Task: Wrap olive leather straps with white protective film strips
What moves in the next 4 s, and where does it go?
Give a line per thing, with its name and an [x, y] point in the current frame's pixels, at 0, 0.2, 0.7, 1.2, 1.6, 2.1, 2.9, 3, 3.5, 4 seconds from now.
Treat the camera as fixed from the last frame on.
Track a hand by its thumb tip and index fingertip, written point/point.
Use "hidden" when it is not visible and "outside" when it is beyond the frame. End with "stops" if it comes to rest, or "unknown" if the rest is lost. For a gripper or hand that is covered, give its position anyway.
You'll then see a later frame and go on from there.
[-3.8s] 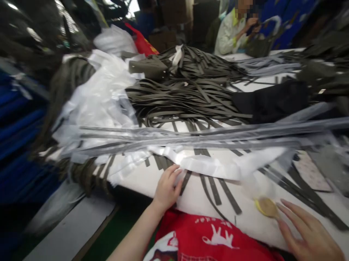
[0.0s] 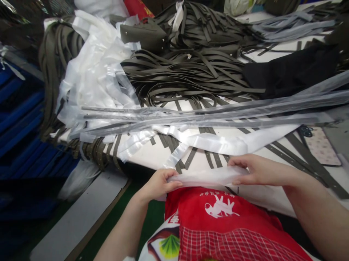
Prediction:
translucent white film sleeve: [204, 177] [204, 178] [204, 175] [208, 155] [200, 153] [203, 162] [214, 159] [216, 159] [217, 162] [203, 156]
left hand: [182, 185]/[177, 185] [175, 188]/[172, 187] [199, 185]/[197, 163] [214, 167]/[204, 170] [223, 154]/[212, 160] [198, 139]/[205, 141] [223, 167]/[230, 169] [224, 167]/[230, 171] [223, 169]/[227, 175] [210, 162]/[210, 166]
right hand: [234, 183]/[233, 176] [235, 180]/[235, 176] [228, 167]/[230, 169] [232, 151]/[230, 148] [224, 152]/[222, 143] [230, 144]/[226, 130] [226, 146]/[228, 151] [225, 148]/[228, 153] [217, 155]/[225, 160] [209, 153]/[212, 160]

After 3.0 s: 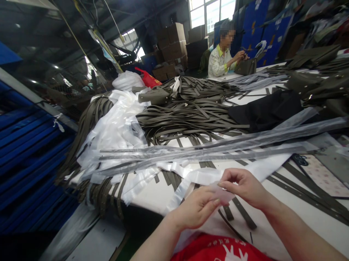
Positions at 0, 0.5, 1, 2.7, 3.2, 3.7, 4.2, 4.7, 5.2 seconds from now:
translucent white film sleeve: [215, 196] [217, 200] [202, 193] hidden hidden [158, 173] [151, 160] [174, 206] [192, 195]
pair of olive leather straps: hidden hidden hidden [166, 131] [162, 134] [181, 103] [182, 120] [192, 130] [203, 141]
left hand: [220, 203]/[229, 208] [218, 206]/[227, 214] [206, 199]/[210, 204] unknown
right hand: [218, 183]/[224, 188] [214, 191]/[222, 196] [206, 189]/[210, 197] [174, 127]/[172, 126] [166, 135]/[166, 135] [175, 95]/[180, 99] [192, 99]/[194, 105] unknown

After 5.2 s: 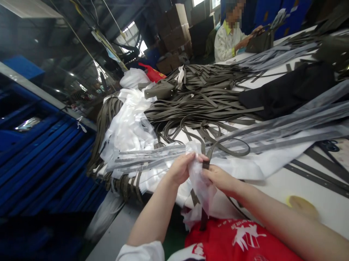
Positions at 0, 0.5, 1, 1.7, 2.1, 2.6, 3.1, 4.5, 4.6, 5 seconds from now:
translucent white film sleeve: [200, 183] [207, 207] [191, 193] [195, 200] [198, 196] [192, 199] [197, 199] [198, 208] [198, 208] [198, 218]
pair of olive leather straps: [210, 130] [225, 142] [225, 160] [227, 160] [223, 161] [227, 167] [229, 167] [225, 165] [228, 164] [228, 164]
left hand: [198, 154]/[202, 163] [208, 204]/[219, 226] [198, 193]/[204, 204] [198, 204]/[206, 218] [200, 203]/[210, 215] [199, 194]/[205, 203] [206, 201]/[208, 206] [204, 193]/[212, 201] [204, 193]/[210, 202] [206, 197]/[206, 183]

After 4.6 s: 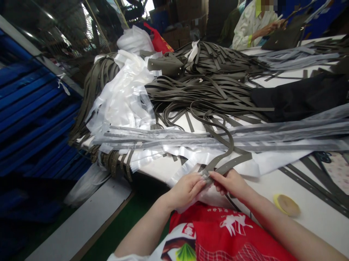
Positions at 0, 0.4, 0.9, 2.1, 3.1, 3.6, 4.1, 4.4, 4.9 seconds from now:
translucent white film sleeve: [196, 194] [195, 203] [184, 181] [190, 177] [174, 187] [180, 187] [193, 175] stops
pair of olive leather straps: [233, 158] [234, 158] [232, 154] [221, 137] [218, 159] [222, 153] [230, 142] [228, 142] [230, 147]
left hand: [206, 182]/[208, 190] [207, 186]/[206, 172] [202, 173]/[203, 185] [194, 168]/[197, 182] [197, 181]/[197, 177] [196, 179]/[198, 176] [196, 170]/[200, 177] [195, 169]/[195, 182] [197, 172]/[194, 185]
right hand: [208, 172]/[212, 183] [213, 166]/[216, 174] [207, 161]/[195, 168] [217, 133]/[212, 143] [215, 148]/[213, 149] [223, 141]/[221, 147] [221, 134]/[220, 147] [227, 128]/[218, 138] [227, 133]/[226, 142]

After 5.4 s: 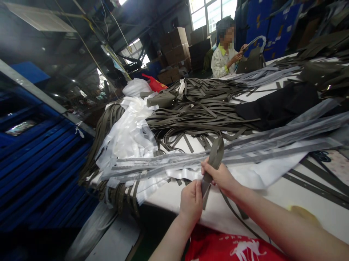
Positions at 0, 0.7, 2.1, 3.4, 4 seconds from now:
translucent white film sleeve: [201, 196] [203, 190] [205, 190] [213, 163] [205, 160]
pair of olive leather straps: [213, 163] [217, 157] [214, 159] [223, 134] [208, 151]
left hand: [197, 183]/[200, 196] [200, 177]/[206, 191] [202, 169]/[205, 182] [222, 117]/[223, 136] [219, 88]/[219, 111]
right hand: [203, 159]/[206, 167] [208, 154]/[208, 166] [206, 149]/[197, 157] [247, 54]/[238, 72] [229, 42]/[214, 75]

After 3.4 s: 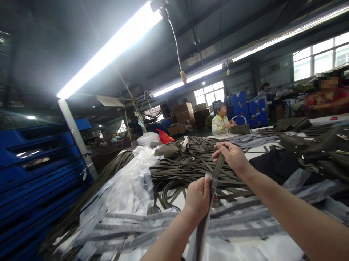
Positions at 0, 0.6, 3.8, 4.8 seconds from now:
translucent white film sleeve: [203, 221] [195, 215] hidden hidden
pair of olive leather straps: [210, 192] [197, 206] hidden hidden
left hand: [208, 177]/[211, 194] [202, 159]/[205, 173] outside outside
right hand: [215, 144]/[216, 148] [202, 143]/[200, 150] outside [240, 221]/[233, 214]

